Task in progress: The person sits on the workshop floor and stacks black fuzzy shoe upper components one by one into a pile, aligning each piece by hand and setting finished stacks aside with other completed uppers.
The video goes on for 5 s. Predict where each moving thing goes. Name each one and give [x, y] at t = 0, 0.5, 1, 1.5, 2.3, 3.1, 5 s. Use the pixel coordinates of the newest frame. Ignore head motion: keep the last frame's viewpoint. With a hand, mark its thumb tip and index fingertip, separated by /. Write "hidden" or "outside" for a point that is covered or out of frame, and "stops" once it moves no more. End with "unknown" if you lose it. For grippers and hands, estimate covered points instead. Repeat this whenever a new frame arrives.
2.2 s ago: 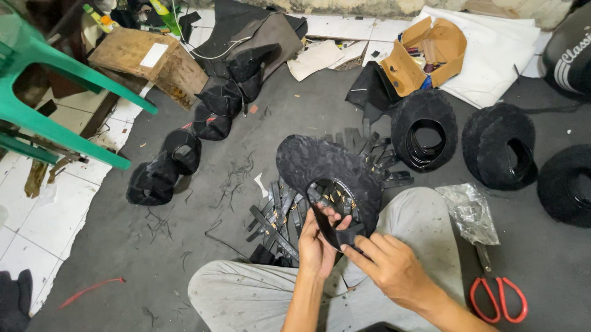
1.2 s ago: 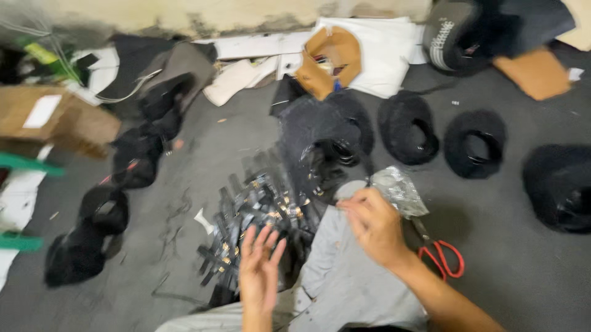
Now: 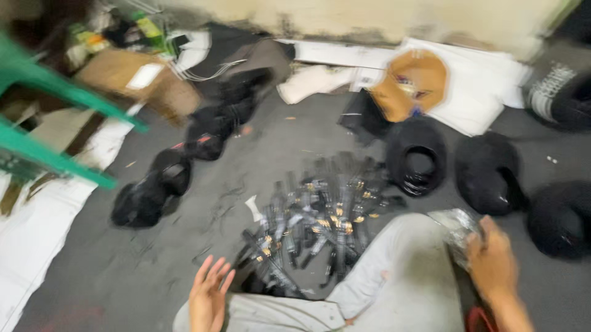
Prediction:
black fuzzy shoe upper: [148, 196] [134, 192] [171, 210] [274, 242] [319, 233] [325, 234] hidden
black fuzzy shoe upper: [171, 172] [171, 172] [190, 181] [299, 281] [278, 230] [287, 242] hidden
black fuzzy shoe upper: [132, 209] [132, 209] [132, 209] [132, 209] [117, 205] [122, 218] [167, 210]
red plastic tie string: [183, 145] [183, 145] [196, 166] [211, 191] [251, 244] [264, 266] hidden
left hand: [213, 275]/[211, 258] [153, 209]/[123, 193] [180, 225]/[185, 234] [240, 272]/[262, 266] [124, 210]/[114, 212] [123, 238]/[120, 243] [139, 196]/[136, 197]
right hand: [464, 237]/[478, 219] [419, 232]/[434, 216] [413, 231]/[414, 217] [305, 266]/[298, 257] [344, 254]/[348, 249] [345, 258]/[344, 240] unknown

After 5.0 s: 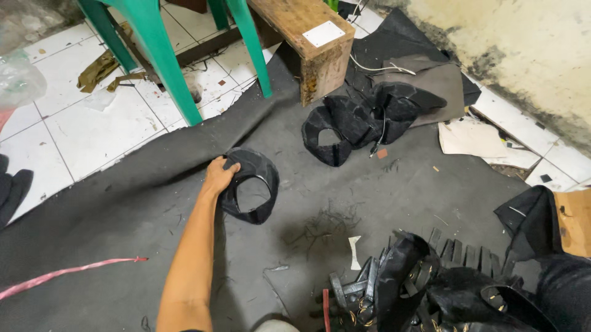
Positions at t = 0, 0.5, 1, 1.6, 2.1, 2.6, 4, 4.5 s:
black fuzzy shoe upper: hidden hidden [468, 328] outside outside outside outside outside
black fuzzy shoe upper: [249, 185] [262, 204] outside outside stops
left hand: [241, 162]/[235, 159] [256, 179]/[250, 177] outside/[327, 329] outside outside outside outside outside

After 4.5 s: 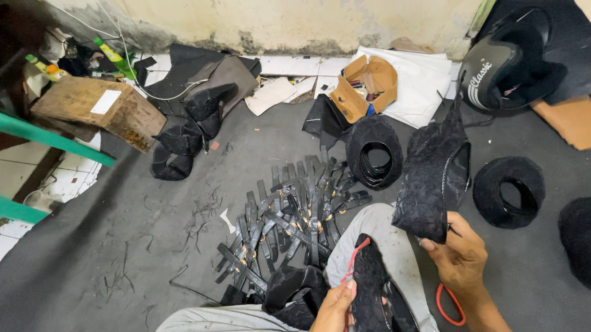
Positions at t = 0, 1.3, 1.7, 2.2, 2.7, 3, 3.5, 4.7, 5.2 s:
black fuzzy shoe upper: [434, 175] [378, 222] [369, 219] [428, 197] [482, 149] [440, 162] stops
black fuzzy shoe upper: [379, 290] [366, 274] [361, 282] [351, 280] [345, 250] [348, 243] [364, 210] [305, 207] [301, 219]
red plastic tie string: [352, 265] [321, 269] [315, 267] [304, 261] [290, 256] [291, 253] [302, 232] [187, 247] [187, 247]
left hand: [351, 281]/[372, 280] [323, 243]/[341, 239] [323, 246]/[336, 238] [318, 265]/[330, 249] [310, 255]/[322, 244] [312, 250]/[321, 240] [320, 221]/[333, 213] [307, 245]/[293, 214] [310, 238]/[291, 215]
right hand: [420, 240]/[425, 235] [443, 237]/[447, 249] [432, 235]/[439, 244] [487, 218]/[480, 227] [483, 183]/[486, 192] [446, 195]/[458, 187] [435, 183]/[443, 163] [356, 243]/[358, 231] [351, 250]/[347, 238]

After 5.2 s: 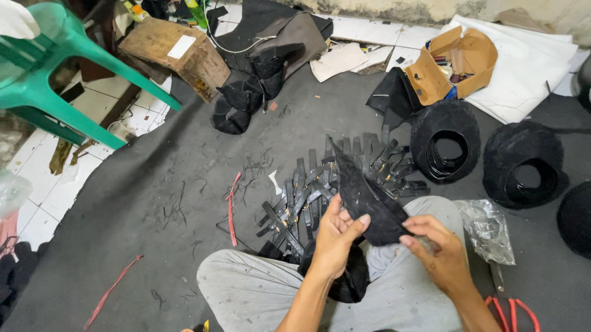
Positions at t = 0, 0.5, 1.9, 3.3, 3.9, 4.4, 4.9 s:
black fuzzy shoe upper: [368, 198] [375, 189] outside outside outside stops
black fuzzy shoe upper: [340, 275] [340, 275] [335, 261] [330, 221] [370, 206] [448, 205] [450, 206]
left hand: [364, 218]/[346, 191] [340, 206]/[312, 178] [333, 276]/[329, 253] [306, 227]/[297, 210] [351, 248]/[348, 223] [375, 232]/[382, 213] [367, 232]/[383, 226]
right hand: [404, 240]/[402, 226] [419, 245]/[402, 234] outside outside [459, 241]/[449, 220] [465, 251]/[465, 213] [456, 254]/[482, 197]

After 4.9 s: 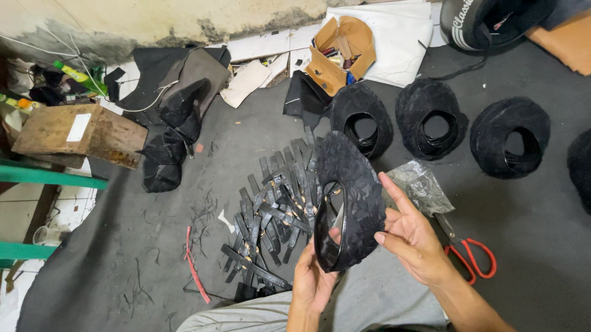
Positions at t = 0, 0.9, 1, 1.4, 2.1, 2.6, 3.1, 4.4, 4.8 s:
black fuzzy shoe upper: [347, 201] [351, 200] [349, 202] [328, 209] [523, 128] [520, 132] [516, 138] stops
left hand: [312, 242]/[325, 229] [317, 245]/[329, 227] [316, 247]/[326, 224] [308, 241]/[301, 221] [323, 247]/[317, 228] [303, 260]/[297, 241] [301, 257]/[296, 238] [174, 173]/[155, 172] [179, 213]/[174, 216]
right hand: [376, 239]/[381, 175] [384, 237]/[387, 174] [384, 237]/[387, 174] [378, 232]/[367, 206] [485, 180]/[493, 179] [498, 167]/[510, 144] [425, 191]/[436, 164] [367, 198]/[367, 186] [357, 190]/[357, 181]

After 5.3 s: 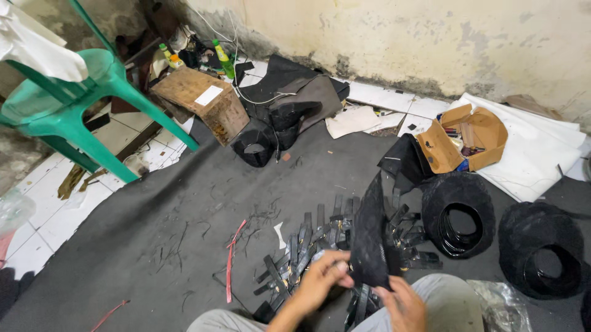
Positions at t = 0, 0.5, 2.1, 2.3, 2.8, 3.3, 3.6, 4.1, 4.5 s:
black fuzzy shoe upper: [369, 235] [446, 253] [501, 248] [537, 260] outside [567, 270] [549, 269] [532, 268] [529, 267]
black fuzzy shoe upper: [254, 145] [254, 142] [206, 244] [264, 271] outside outside stops
black fuzzy shoe upper: [286, 129] [286, 129] [219, 196] [288, 217] [407, 327] [383, 301] [384, 307] stops
left hand: [339, 264]/[345, 255] [266, 155]/[258, 136] [216, 246]/[205, 241] [243, 254]/[237, 245] [344, 317]/[344, 302] [350, 315]/[351, 292] [361, 328]/[359, 302] [357, 323]/[349, 312] [359, 328]/[351, 314]
right hand: [383, 293]/[384, 281] [433, 292]/[430, 282] [517, 330]/[523, 323] outside outside outside outside outside/[560, 331] outside/[555, 331]

